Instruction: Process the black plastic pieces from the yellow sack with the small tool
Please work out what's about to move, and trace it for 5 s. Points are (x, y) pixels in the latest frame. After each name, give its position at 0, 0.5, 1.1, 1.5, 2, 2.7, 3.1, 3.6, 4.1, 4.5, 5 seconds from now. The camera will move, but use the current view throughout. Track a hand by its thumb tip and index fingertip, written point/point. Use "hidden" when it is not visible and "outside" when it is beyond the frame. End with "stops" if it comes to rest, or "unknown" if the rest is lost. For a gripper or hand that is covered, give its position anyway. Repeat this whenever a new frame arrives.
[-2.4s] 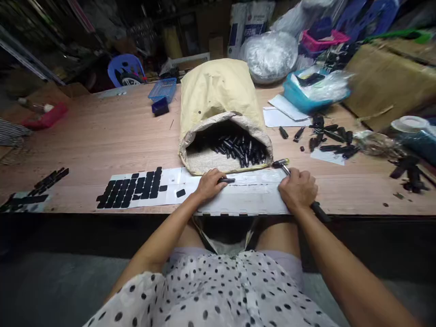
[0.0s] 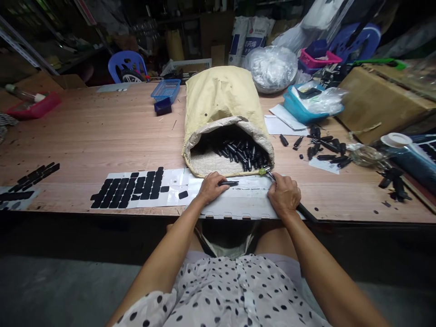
small mallet with yellow tip and black handle: (287, 194) (286, 195) (286, 194) (285, 196) (285, 196) (253, 202) (250, 205) (270, 195) (287, 194) stops
black plastic piece: (228, 183) (245, 247) hidden hidden hidden hidden hidden hidden hidden hidden hidden
black plastic piece: hidden hidden hidden (218, 138) (223, 175) (226, 184) (225, 184) (228, 184) (228, 183) (246, 248) hidden
left hand: (226, 186)/(226, 184) (240, 246)/(241, 242) (235, 258)/(235, 256) (226, 141)/(223, 140) (220, 176)/(222, 173) (227, 188)/(226, 184) (229, 187)/(227, 184) (228, 187)/(227, 184) (227, 186)/(226, 184) (240, 247)/(242, 244) (232, 233)/(233, 229)
right hand: (273, 182)/(271, 175) (269, 181)/(269, 177) (268, 181)/(268, 178) (267, 182)/(268, 179) (266, 182)/(267, 179) (242, 189)/(234, 177) (239, 190)/(231, 182) (259, 185)/(254, 173) (271, 182)/(268, 175) stops

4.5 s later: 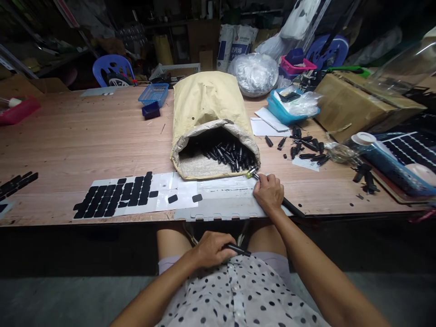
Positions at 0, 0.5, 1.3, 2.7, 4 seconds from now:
small mallet with yellow tip and black handle: (275, 193) (273, 192) (273, 193) (274, 194) (247, 204)
black plastic piece: hidden hidden (219, 153) (217, 188) (220, 189)
left hand: (232, 248)/(234, 245) (225, 235)/(227, 231) (221, 156)/(219, 157) (214, 191)/(215, 187) (218, 192)/(219, 188)
right hand: (259, 181)/(258, 177) (257, 181)/(256, 177) (257, 182)/(256, 178) (258, 181)/(257, 177) (237, 192)/(231, 183)

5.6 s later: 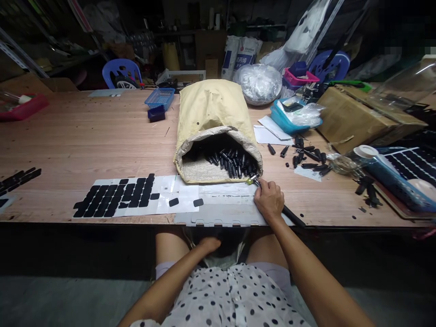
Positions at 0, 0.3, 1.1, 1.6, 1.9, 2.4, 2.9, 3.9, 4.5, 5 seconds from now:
small mallet with yellow tip and black handle: (277, 202) (276, 203) (276, 201) (277, 200) (255, 209) (249, 214) (275, 206) (277, 202) stops
black plastic piece: hidden hidden (226, 179) (220, 194) (219, 195) (221, 195) (221, 195) hidden hidden hidden
left hand: (227, 238)/(226, 234) (248, 224)/(246, 227) (227, 183)/(225, 182) (219, 197)/(220, 194) (219, 198)/(220, 195) (220, 198)/(221, 195) (220, 199)/(220, 195) (225, 247)/(226, 242) (233, 259)/(234, 257) (233, 172)/(230, 173)
right hand: (259, 188)/(258, 182) (259, 188)/(258, 182) (258, 188)/(258, 182) (260, 187)/(258, 180) (243, 195)/(238, 184) (235, 201)/(228, 191) (258, 190)/(254, 183) stops

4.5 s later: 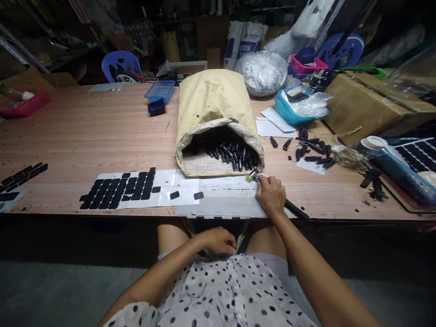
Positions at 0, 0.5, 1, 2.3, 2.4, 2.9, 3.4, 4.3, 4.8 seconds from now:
small mallet with yellow tip and black handle: (278, 195) (277, 195) (276, 196) (248, 211) (247, 211) (250, 213) (284, 196) stops
black plastic piece: hidden hidden (225, 167) (221, 190) (221, 190) (221, 191) (223, 191) hidden hidden
left hand: (233, 249)/(234, 247) (235, 166)/(231, 166) (225, 173)/(224, 173) (223, 194)/(224, 191) (223, 194)/(224, 191) (223, 194)/(224, 191) (225, 195)/(223, 192) (224, 230)/(225, 225) (233, 260)/(233, 257)
right hand: (260, 183)/(258, 177) (258, 183)/(256, 177) (258, 183)/(256, 177) (234, 196)/(227, 187) (233, 197)/(226, 188) (238, 197)/(231, 188) (265, 180)/(261, 175) stops

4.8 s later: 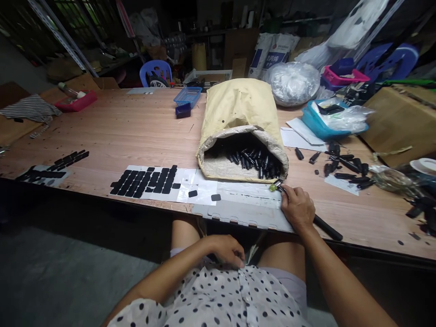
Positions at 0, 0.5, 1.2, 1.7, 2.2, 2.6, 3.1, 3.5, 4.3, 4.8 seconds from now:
small mallet with yellow tip and black handle: (307, 212) (306, 212) (306, 211) (300, 209) (269, 221) (273, 225) (306, 211) stops
black plastic piece: hidden hidden (241, 194) (242, 196) (239, 195) (241, 196) (242, 196) (254, 248) hidden hidden
left hand: (243, 270)/(244, 267) (213, 152)/(212, 153) (240, 197)/(240, 194) (239, 200)/(240, 197) (241, 200)/(241, 198) (241, 200)/(242, 197) (242, 201)/(240, 197) (251, 249)/(250, 245) (248, 234)/(249, 233) (218, 157)/(215, 158)
right hand: (284, 194)/(280, 187) (283, 194)/(279, 188) (284, 194)/(280, 188) (285, 192)/(279, 183) (249, 202)/(242, 193) (256, 205)/(249, 196) (282, 195)/(276, 190) stops

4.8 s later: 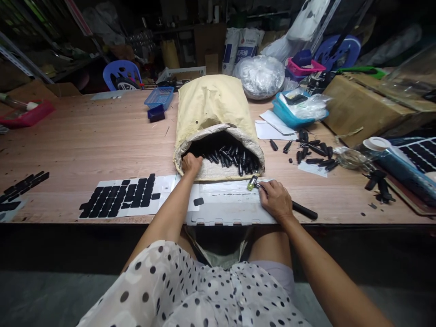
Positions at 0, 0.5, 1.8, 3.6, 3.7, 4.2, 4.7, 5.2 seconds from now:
small mallet with yellow tip and black handle: (283, 199) (284, 198) (249, 214) (288, 197) stops
left hand: (199, 159)/(196, 160) (224, 199)/(225, 196) (224, 195)/(226, 192) unknown
right hand: (261, 189)/(257, 185) (261, 188)/(258, 184) (234, 198)/(226, 188) (265, 183)/(261, 175) stops

